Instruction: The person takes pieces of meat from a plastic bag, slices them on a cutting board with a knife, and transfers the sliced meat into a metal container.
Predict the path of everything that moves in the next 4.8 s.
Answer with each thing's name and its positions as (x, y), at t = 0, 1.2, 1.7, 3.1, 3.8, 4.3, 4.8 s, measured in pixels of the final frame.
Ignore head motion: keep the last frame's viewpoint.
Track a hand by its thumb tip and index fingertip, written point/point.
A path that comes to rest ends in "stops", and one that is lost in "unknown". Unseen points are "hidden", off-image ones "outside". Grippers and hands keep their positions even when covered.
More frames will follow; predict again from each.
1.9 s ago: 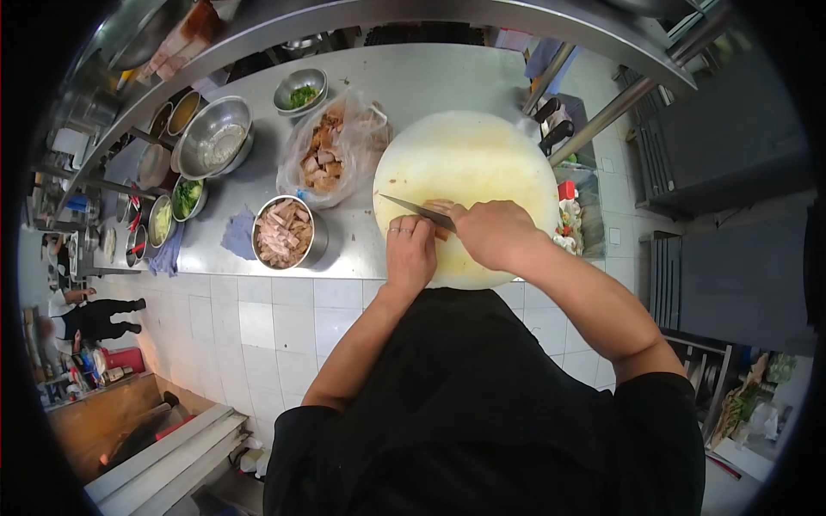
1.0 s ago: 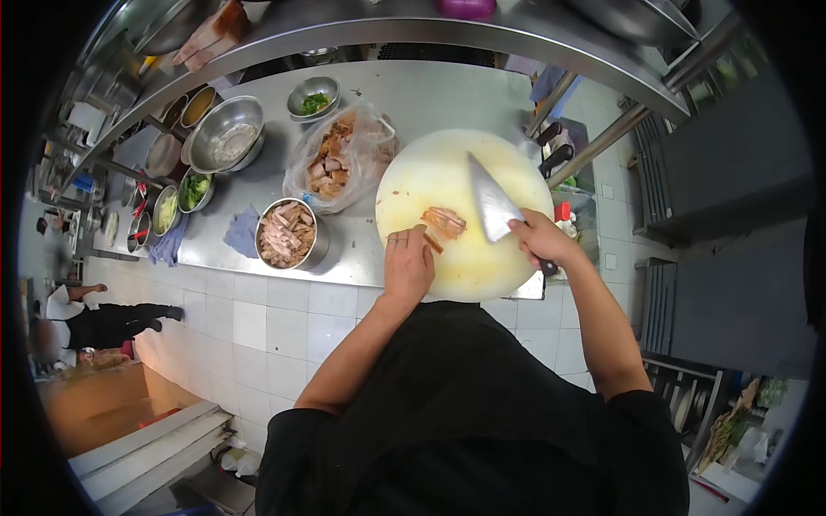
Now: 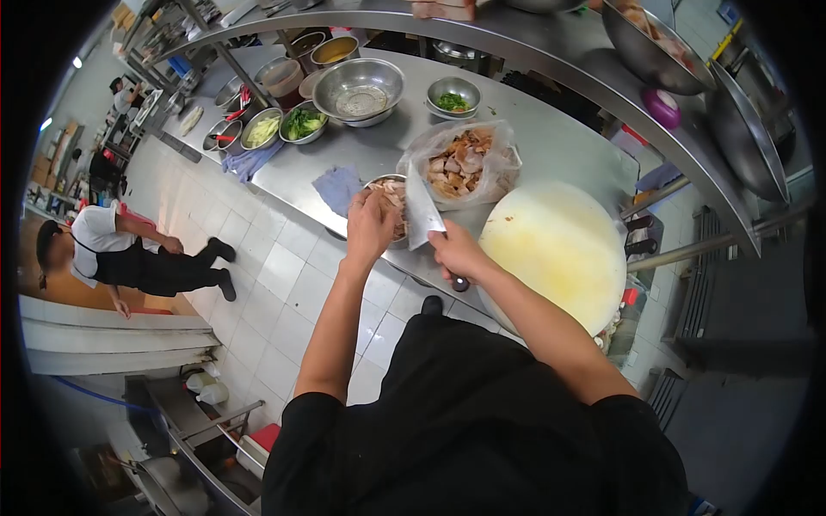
chef's knife with black handle: (427, 219) hidden (569, 265) (547, 277) (542, 265) (545, 267) (579, 279)
left hand: (396, 210)/(382, 189) (442, 191)/(443, 187) (534, 287)/(541, 275) (529, 275)/(532, 272) (526, 274)/(529, 272) (521, 272)/(525, 270) (519, 272)/(526, 260)

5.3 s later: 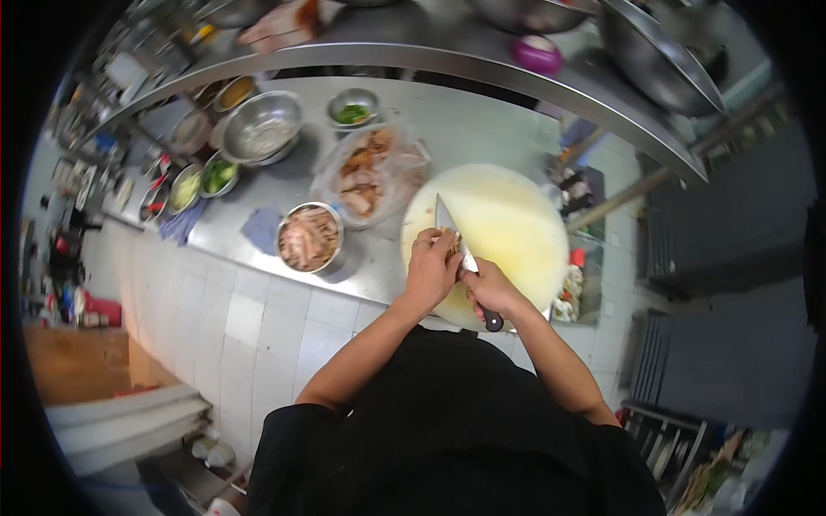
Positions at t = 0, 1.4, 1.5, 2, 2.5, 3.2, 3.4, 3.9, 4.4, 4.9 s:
chef's knife with black handle: (462, 253) (489, 245) (489, 245) (489, 247) (493, 270) (477, 271) (473, 279) (472, 267) (470, 274) (464, 274)
piece of cooked pork: hidden hidden hidden (384, 169) (465, 273) (467, 276) (465, 273) (465, 280) (466, 270) (464, 269)
left hand: (454, 258)/(449, 233) (352, 187)/(353, 173) (362, 203)/(364, 197) (395, 175)/(392, 168) (458, 278)/(460, 268) (455, 279)/(458, 274) (453, 280)/(456, 275) stops
right hand: (460, 273)/(459, 275) (488, 263)/(489, 264) (488, 264)/(489, 265) (491, 272)/(493, 267) (514, 299)/(522, 291) (509, 296)/(509, 286) (507, 304)/(510, 294) (500, 280)/(501, 277) (502, 290)/(504, 288) (493, 293)/(497, 291)

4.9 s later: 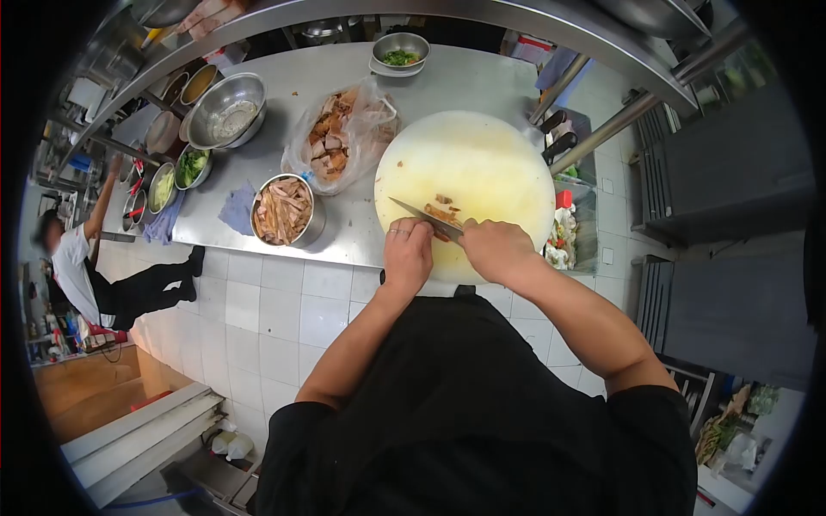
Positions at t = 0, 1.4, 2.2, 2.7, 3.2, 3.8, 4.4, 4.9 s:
chef's knife with black handle: (441, 224) (509, 216) (291, 212) (321, 195) (416, 185) (447, 191) stops
piece of cooked pork: (441, 219) (452, 213) (273, 209) hidden hidden hidden hidden hidden
left hand: (427, 234)/(429, 231) (436, 230)/(426, 207) (278, 215)/(266, 199) (274, 206)/(249, 194) (295, 197)/(266, 179) (335, 178)/(338, 173) (324, 169)/(325, 151) (336, 132)/(331, 127)
right hand: (475, 242)/(480, 239) (522, 226)/(523, 241) (298, 224)/(307, 233) (333, 208)/(341, 216) (423, 205)/(425, 215) (450, 209)/(448, 216) (446, 210)/(446, 218) (451, 224)/(456, 217)

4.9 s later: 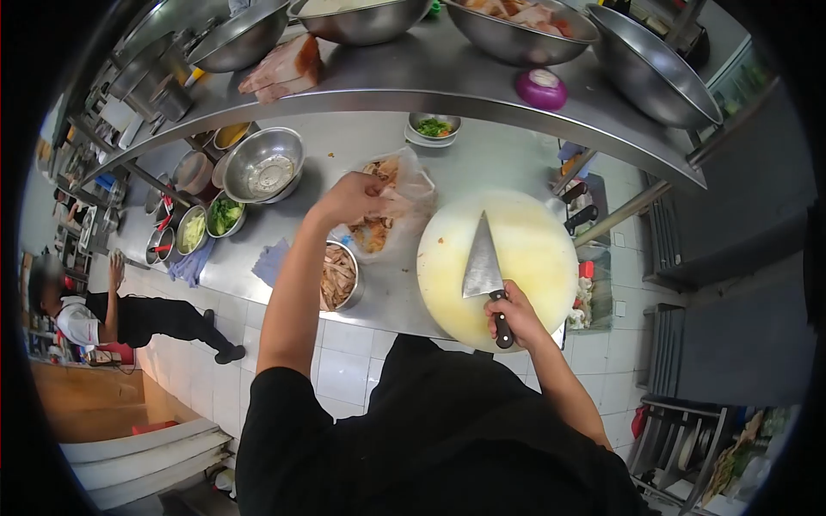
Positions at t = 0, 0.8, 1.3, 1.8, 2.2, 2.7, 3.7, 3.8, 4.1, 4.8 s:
chef's knife with black handle: (487, 272) (532, 301) (522, 292) (511, 286) (511, 287) (507, 293) (494, 298) (497, 298) (544, 294) (440, 291)
piece of cooked pork: (392, 203) (505, 299) (505, 296) (505, 292) (503, 294) (503, 289) (501, 288) (502, 285) (503, 287) (421, 276)
left hand: (386, 210)/(379, 203) (496, 293)/(500, 282) (493, 292)/(495, 283) (491, 294)/(494, 284) (491, 293)/(493, 285) (485, 295)/(488, 288) (482, 309)/(481, 298) (481, 315)/(481, 302) (494, 316)/(483, 281) (428, 276)/(419, 255)
right hand: (490, 300)/(493, 293) (560, 337)/(559, 322) (544, 316)/(547, 307) (538, 306)/(537, 301) (537, 304)/(536, 299) (535, 314)/(534, 303) (522, 317)/(522, 310) (522, 305)/(522, 300) (555, 311)/(551, 313) (434, 301)/(432, 301)

